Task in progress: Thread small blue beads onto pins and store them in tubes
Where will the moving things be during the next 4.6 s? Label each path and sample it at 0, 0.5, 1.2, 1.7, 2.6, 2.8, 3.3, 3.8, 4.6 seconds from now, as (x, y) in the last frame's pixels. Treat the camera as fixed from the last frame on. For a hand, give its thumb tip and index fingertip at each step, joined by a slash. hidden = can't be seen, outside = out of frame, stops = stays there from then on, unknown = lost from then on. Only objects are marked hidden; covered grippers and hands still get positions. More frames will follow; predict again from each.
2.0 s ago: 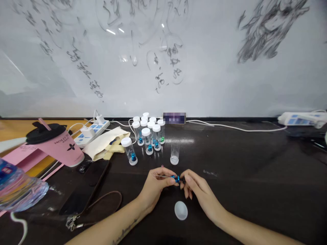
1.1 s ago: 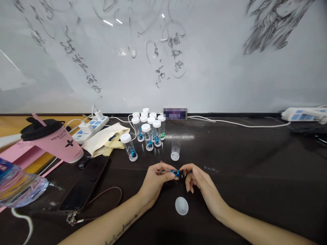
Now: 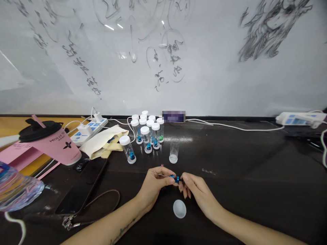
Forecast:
right hand: (184, 174)/(181, 190) (185, 173)/(182, 187) (180, 178)/(180, 181) (181, 176)/(180, 187) (178, 182)/(178, 180) (183, 175)/(180, 181) (180, 178)/(179, 181) stops

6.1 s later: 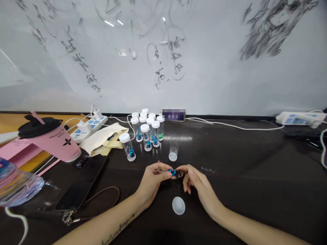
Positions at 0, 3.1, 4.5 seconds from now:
right hand: (187, 169)/(178, 172) (188, 213)/(176, 197) (181, 179)/(179, 174)

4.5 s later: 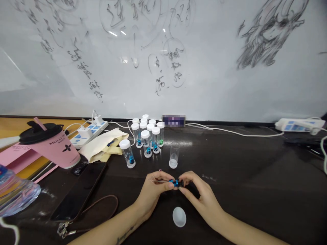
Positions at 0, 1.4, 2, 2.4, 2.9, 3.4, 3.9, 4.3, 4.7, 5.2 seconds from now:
right hand: (181, 187)/(180, 182) (182, 182)/(182, 192) (181, 184)/(181, 186) (181, 184)/(180, 185) (182, 187)/(179, 185) (181, 186)/(181, 191) (183, 184)/(187, 199) (182, 187)/(179, 186) stops

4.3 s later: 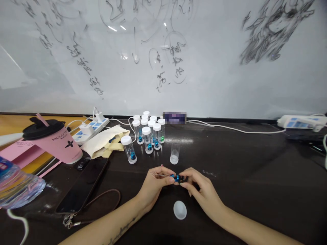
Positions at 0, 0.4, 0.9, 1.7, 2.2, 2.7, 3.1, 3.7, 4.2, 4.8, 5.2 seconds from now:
right hand: (183, 182)/(180, 181) (182, 180)/(181, 184) (181, 182)/(180, 182) (181, 182)/(180, 182) (182, 183)/(179, 180) (181, 184)/(180, 181) (181, 183)/(180, 180) (181, 180)/(181, 181) (181, 179)/(183, 184) (182, 177)/(182, 187) (182, 177)/(181, 178)

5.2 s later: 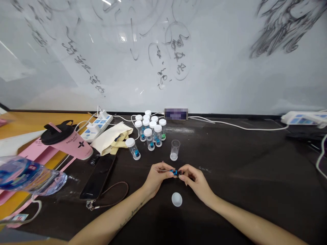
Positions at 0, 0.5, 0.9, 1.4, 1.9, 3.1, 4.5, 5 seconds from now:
right hand: (179, 175)/(179, 175) (179, 176)/(179, 175) (179, 177)/(179, 175) (179, 175)/(180, 177) (178, 177)/(180, 175) (181, 171)/(180, 178) (179, 174)/(179, 170) (178, 176)/(177, 168)

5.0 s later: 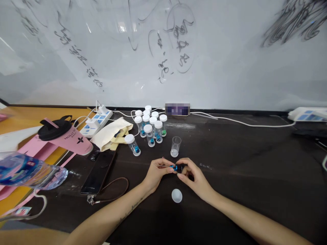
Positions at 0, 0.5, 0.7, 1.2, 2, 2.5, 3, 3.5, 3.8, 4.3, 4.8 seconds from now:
right hand: (179, 173)/(178, 165) (179, 171)/(179, 169) (183, 167)/(179, 171) (179, 170)/(179, 170) (181, 169)/(180, 170) (180, 168)/(181, 177) (179, 171)/(179, 170) (179, 170)/(180, 178) (182, 170)/(178, 169) (180, 171)/(180, 169) (190, 163)/(180, 166)

